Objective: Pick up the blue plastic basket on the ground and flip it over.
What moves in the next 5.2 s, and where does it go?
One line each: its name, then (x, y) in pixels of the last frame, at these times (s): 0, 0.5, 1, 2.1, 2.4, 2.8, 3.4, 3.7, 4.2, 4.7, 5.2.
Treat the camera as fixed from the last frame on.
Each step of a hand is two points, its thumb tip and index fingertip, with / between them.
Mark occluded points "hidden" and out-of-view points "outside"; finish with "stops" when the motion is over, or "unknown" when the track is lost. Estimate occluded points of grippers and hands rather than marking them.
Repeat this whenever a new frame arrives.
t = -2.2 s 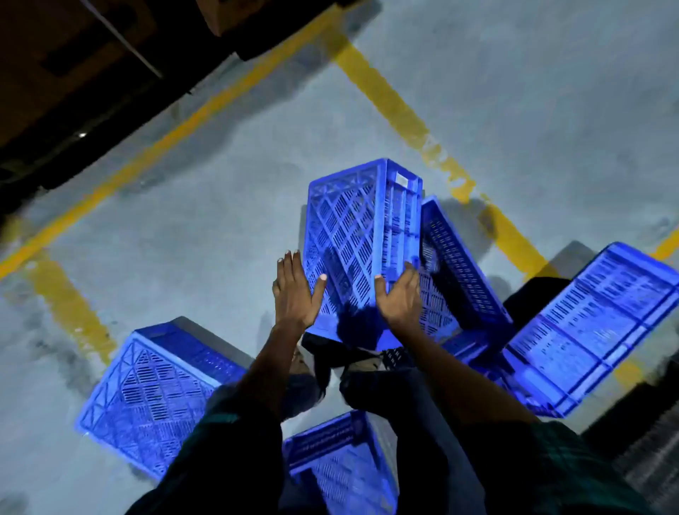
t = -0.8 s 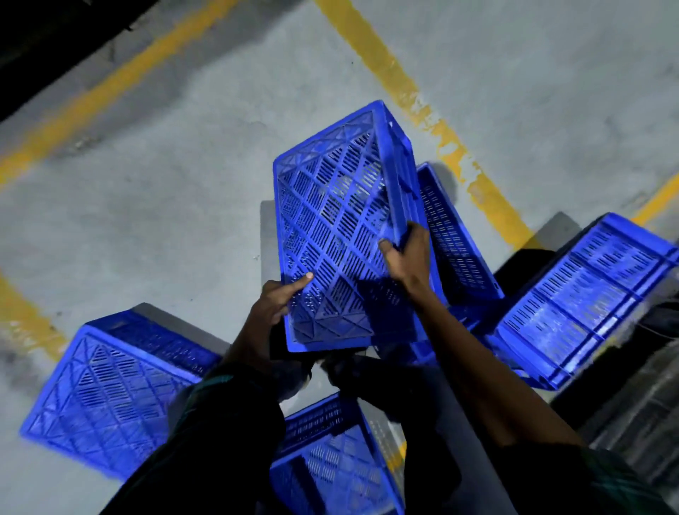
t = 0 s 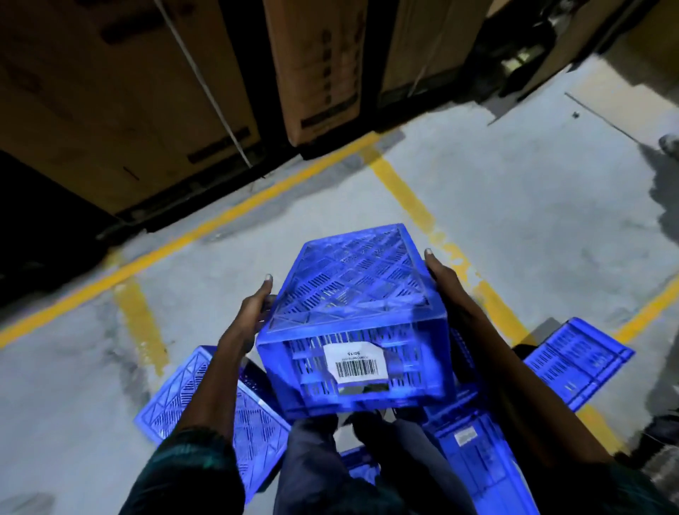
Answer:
blue plastic basket with lattice base and barcode label: (355, 319) (343, 324) (338, 314) (320, 305) (324, 287) (338, 253) (318, 270) (290, 286) (269, 266) (240, 231) (243, 227)
left hand: (273, 275)/(288, 306) (259, 282)/(239, 269) (262, 251)/(244, 256) (241, 221)/(229, 216) (196, 285)/(194, 289) (240, 296)/(212, 308) (204, 308)/(202, 322) (165, 317)/(163, 327) (136, 287)/(136, 302) (113, 242)/(109, 259) (142, 226)/(132, 241)

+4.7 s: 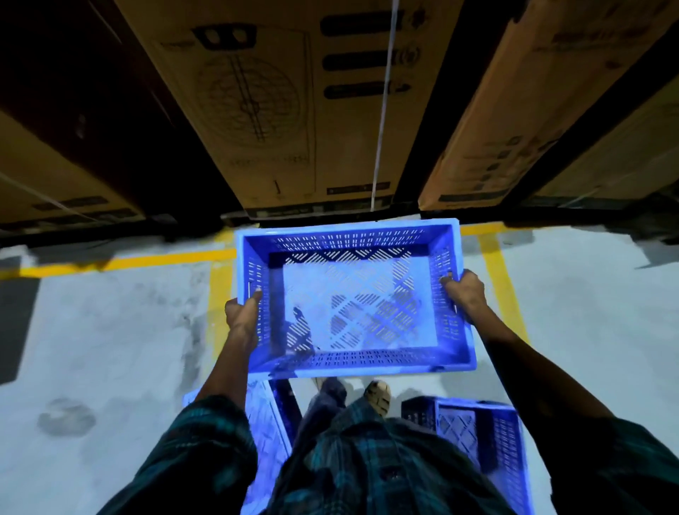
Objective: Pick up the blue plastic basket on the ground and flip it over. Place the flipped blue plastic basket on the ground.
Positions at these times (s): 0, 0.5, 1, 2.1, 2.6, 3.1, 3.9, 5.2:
blue plastic basket with lattice base and barcode label: (353, 299) (351, 287) (344, 290) (340, 276) (352, 270) stops
left hand: (261, 290)/(247, 296) (278, 262)/(263, 269) (296, 278)/(285, 284) (310, 274)/(292, 269) (345, 269)/(340, 262) (403, 322)/(406, 317) outside/(521, 508) outside
right hand: (444, 278)/(451, 281) (412, 253)/(419, 256) (387, 263)/(395, 264) (383, 262)/(393, 256) (407, 285)/(420, 275) (461, 415)/(482, 420) outside outside

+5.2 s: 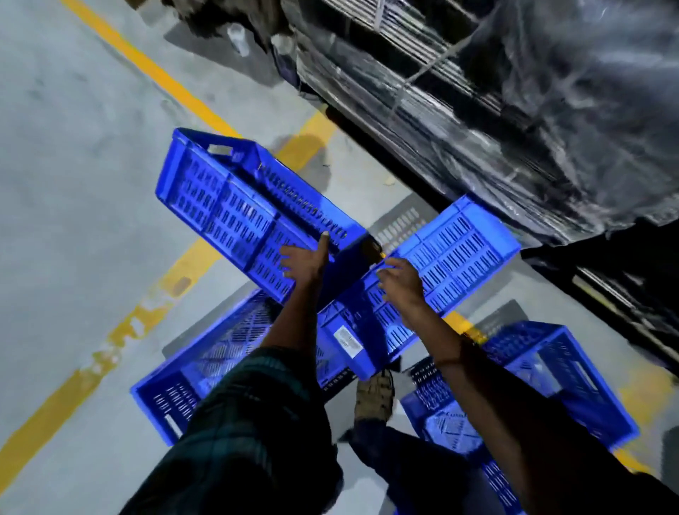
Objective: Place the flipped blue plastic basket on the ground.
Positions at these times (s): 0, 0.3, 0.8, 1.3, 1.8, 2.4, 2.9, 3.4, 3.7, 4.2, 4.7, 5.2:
blue plastic basket with solid base: (265, 218) (262, 217) (274, 237) (198, 326) (75, 491) outside outside outside outside outside outside outside
left hand: (327, 234)/(284, 255) (327, 247)/(299, 253) (266, 271)/(269, 280) (179, 486)/(181, 474) outside outside outside outside outside unknown
right hand: (380, 274)/(384, 266) (390, 280)/(395, 271) (370, 284)/(378, 274) (247, 388)/(326, 356) outside unknown

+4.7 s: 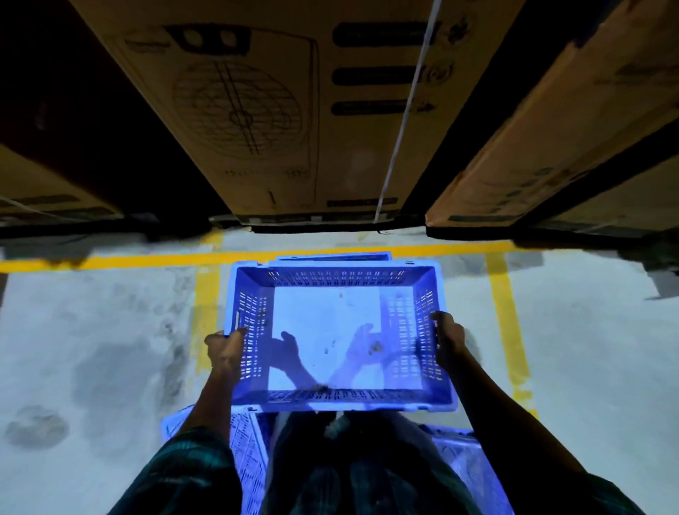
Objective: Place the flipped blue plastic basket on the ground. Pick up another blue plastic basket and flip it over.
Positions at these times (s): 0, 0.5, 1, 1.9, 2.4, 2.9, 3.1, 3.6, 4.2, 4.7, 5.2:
blue plastic basket with solid base: (337, 334) (345, 313) (336, 306) (339, 292) (338, 289) (339, 280) stops
blue plastic basket with lattice base: (239, 451) (239, 451) (239, 451) (239, 451) (239, 451) (239, 451) (239, 451) (239, 451) (239, 451) (239, 451) (236, 436)
left hand: (247, 331)/(235, 336) (275, 320)/(266, 323) (278, 308)/(272, 309) (283, 285)/(271, 288) (289, 299)/(271, 296) (337, 315)/(329, 307) (337, 339)/(331, 331) (293, 416)/(290, 407) outside outside outside
right hand: (433, 313)/(428, 318) (418, 296)/(416, 299) (404, 283)/(402, 285) (398, 274)/(403, 281) (393, 291)/(413, 282) (390, 313)/(404, 306) (388, 344)/(402, 334) (376, 413)/(382, 396) (305, 491)/(307, 487) (258, 504)/(254, 483) (252, 514)/(255, 512)

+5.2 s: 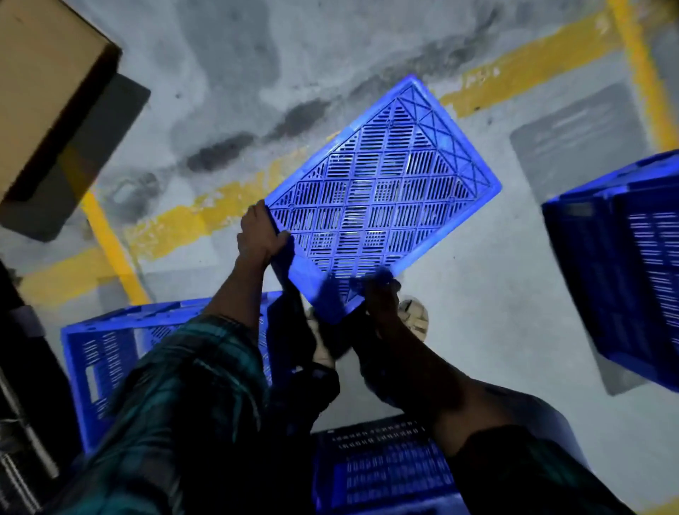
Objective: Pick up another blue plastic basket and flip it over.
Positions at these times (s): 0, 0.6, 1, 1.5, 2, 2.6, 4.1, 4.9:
blue plastic basket with lattice base: (377, 200) (386, 211) (380, 240) (421, 323) (451, 401) (532, 431) outside outside
left hand: (287, 234)/(260, 207) (295, 243)/(265, 235) (311, 244)/(270, 243) (348, 386)/(286, 383) outside/(419, 446) unknown
right hand: (367, 282)/(371, 285) (391, 287)/(387, 302) (467, 298)/(467, 309) outside/(660, 474) outside outside unknown

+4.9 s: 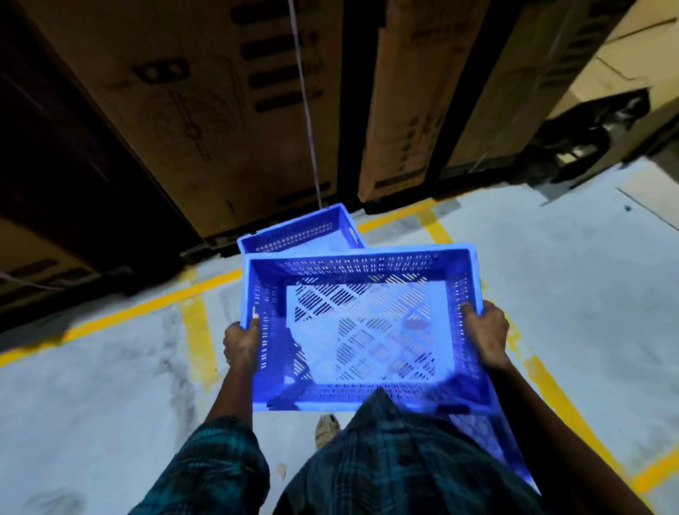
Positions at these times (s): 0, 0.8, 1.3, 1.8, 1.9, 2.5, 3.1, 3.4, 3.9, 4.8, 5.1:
blue plastic basket with lattice base: (366, 329) (329, 239) (301, 215) (292, 210) (290, 209) (293, 212) (289, 216) (288, 218) (298, 212) stops
left hand: (257, 314)/(252, 328) (234, 257)/(232, 268) (231, 240)/(225, 247) (234, 238)/(230, 240) (235, 238)/(229, 240) (240, 238)/(233, 243) (242, 240)/(229, 245) (244, 242)/(226, 248) (252, 238)/(242, 241) (287, 229)/(274, 227) (313, 224)/(314, 224)
right hand: (466, 301)/(467, 311) (389, 205)/(394, 211) (351, 188)/(355, 196) (338, 190)/(341, 192) (338, 191)/(341, 192) (339, 201)/(346, 198) (334, 207)/(347, 199) (337, 210)/(350, 198) (343, 209)/(359, 194) (349, 211)/(357, 202) (358, 229)/(370, 221)

